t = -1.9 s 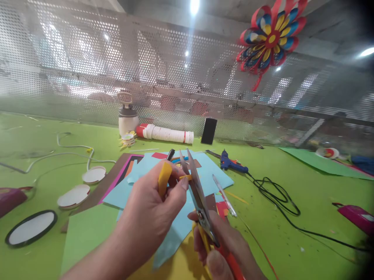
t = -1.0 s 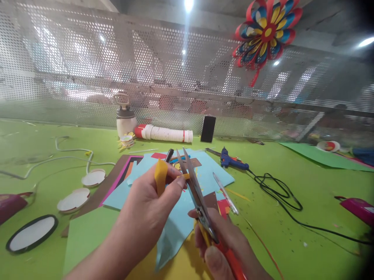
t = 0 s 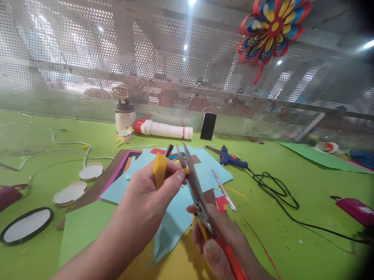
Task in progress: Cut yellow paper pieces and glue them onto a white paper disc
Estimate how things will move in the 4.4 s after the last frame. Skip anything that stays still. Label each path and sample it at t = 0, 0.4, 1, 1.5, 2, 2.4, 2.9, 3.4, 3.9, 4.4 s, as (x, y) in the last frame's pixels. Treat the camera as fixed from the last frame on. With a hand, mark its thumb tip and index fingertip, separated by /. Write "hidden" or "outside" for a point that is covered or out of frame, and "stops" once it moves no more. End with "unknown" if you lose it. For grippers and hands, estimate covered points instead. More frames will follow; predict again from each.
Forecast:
right hand: (203, 241)/(186, 228) (205, 240)/(185, 228) (198, 248)/(183, 220) (202, 243)/(182, 219) (201, 245)/(182, 218) (205, 245)/(183, 220) (206, 239)/(184, 224) (205, 238)/(185, 225) (205, 240)/(185, 222) (205, 240)/(185, 222)

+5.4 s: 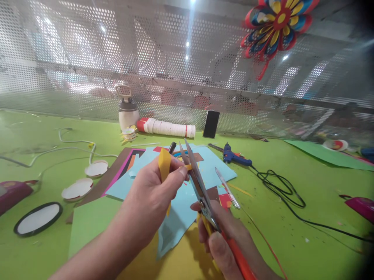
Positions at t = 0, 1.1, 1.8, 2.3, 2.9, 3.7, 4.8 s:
scissors with red and yellow handles: (206, 208) (206, 208) (205, 204) (236, 182) (238, 186) (248, 190) (241, 187)
yellow paper strip: (164, 164) (164, 165) (166, 168) (178, 174) (190, 186) stops
small yellow paper piece: (188, 167) (187, 168) (188, 170) (199, 181) (209, 197) (212, 193) (211, 196)
left hand: (187, 167)/(184, 179) (186, 166)/(182, 178) (189, 167)/(184, 180) (200, 179)/(195, 191) (215, 201)/(212, 210) (217, 194)/(209, 205) (217, 197)/(210, 208)
right hand: (210, 231)/(189, 217) (210, 226)/(190, 219) (210, 215)/(191, 214) (220, 192)/(215, 177) (217, 198)/(216, 180) (220, 197)/(224, 181) (220, 199)/(221, 179)

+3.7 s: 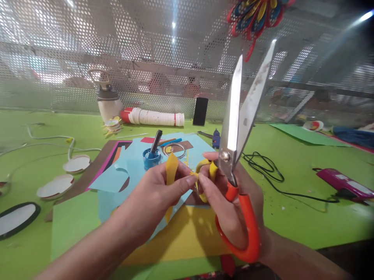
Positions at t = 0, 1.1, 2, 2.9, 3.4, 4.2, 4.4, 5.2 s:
scissors with red and yellow handles: (228, 167) (222, 166) (224, 165) (196, 180) (192, 172) (196, 180) (197, 182) (193, 183)
yellow paper strip: (171, 170) (171, 170) (170, 170) (138, 148) (148, 155) (133, 150) (136, 150) (133, 151)
small yellow paper piece: (195, 175) (193, 177) (193, 174) (165, 147) (170, 154) (163, 146) stops
left hand: (199, 175)/(192, 186) (199, 178)/(193, 189) (196, 172)/(189, 187) (171, 148)/(167, 158) (173, 154)/(167, 162) (166, 147)/(165, 154) stops
right hand: (203, 177)/(205, 162) (203, 180)/(202, 160) (202, 176)/(202, 160) (188, 189)/(183, 190) (177, 182)/(179, 177) (186, 187)/(184, 186) (186, 190)/(188, 191) (189, 191)/(179, 188)

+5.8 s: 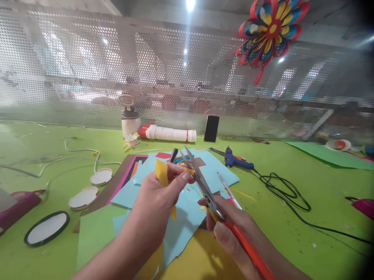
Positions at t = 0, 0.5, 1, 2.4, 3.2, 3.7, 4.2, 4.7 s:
scissors with red and yellow handles: (214, 208) (229, 182) hidden (265, 203) stops
yellow paper strip: (162, 173) (171, 175) (176, 183) (184, 169) (174, 176) (180, 181) stops
small yellow paper piece: (190, 171) (197, 180) (200, 199) (204, 182) (201, 178) (203, 184) (205, 182) (202, 183)
left hand: (191, 171)/(189, 180) (200, 180)/(193, 188) (202, 196)/(194, 195) (209, 187)/(200, 187) (203, 177)/(196, 182) (208, 187)/(204, 197) (210, 186)/(207, 199) (206, 186)/(203, 198)
right hand: (213, 222)/(199, 210) (214, 186)/(214, 181) unknown

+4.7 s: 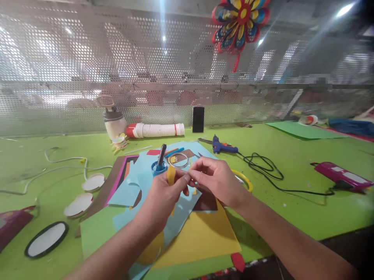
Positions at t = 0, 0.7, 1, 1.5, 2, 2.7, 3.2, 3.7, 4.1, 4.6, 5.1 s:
right hand: (189, 173)/(192, 178) (194, 162)/(193, 173) (188, 172)/(191, 178) (187, 174)/(192, 179) (192, 163)/(193, 176) (188, 168)/(190, 179) (187, 172)/(191, 179) (188, 172)/(189, 179) (189, 173)/(189, 179) (189, 172)/(190, 180) (185, 173)/(190, 180)

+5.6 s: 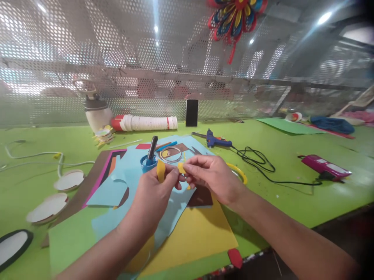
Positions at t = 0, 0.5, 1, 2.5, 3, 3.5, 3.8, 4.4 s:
left hand: (180, 169)/(179, 184) (183, 171)/(180, 183) (183, 170)/(181, 181) (183, 168)/(183, 174) (184, 169)/(184, 181) (186, 170)/(182, 181) (185, 170)/(182, 181) (187, 173)/(185, 184)

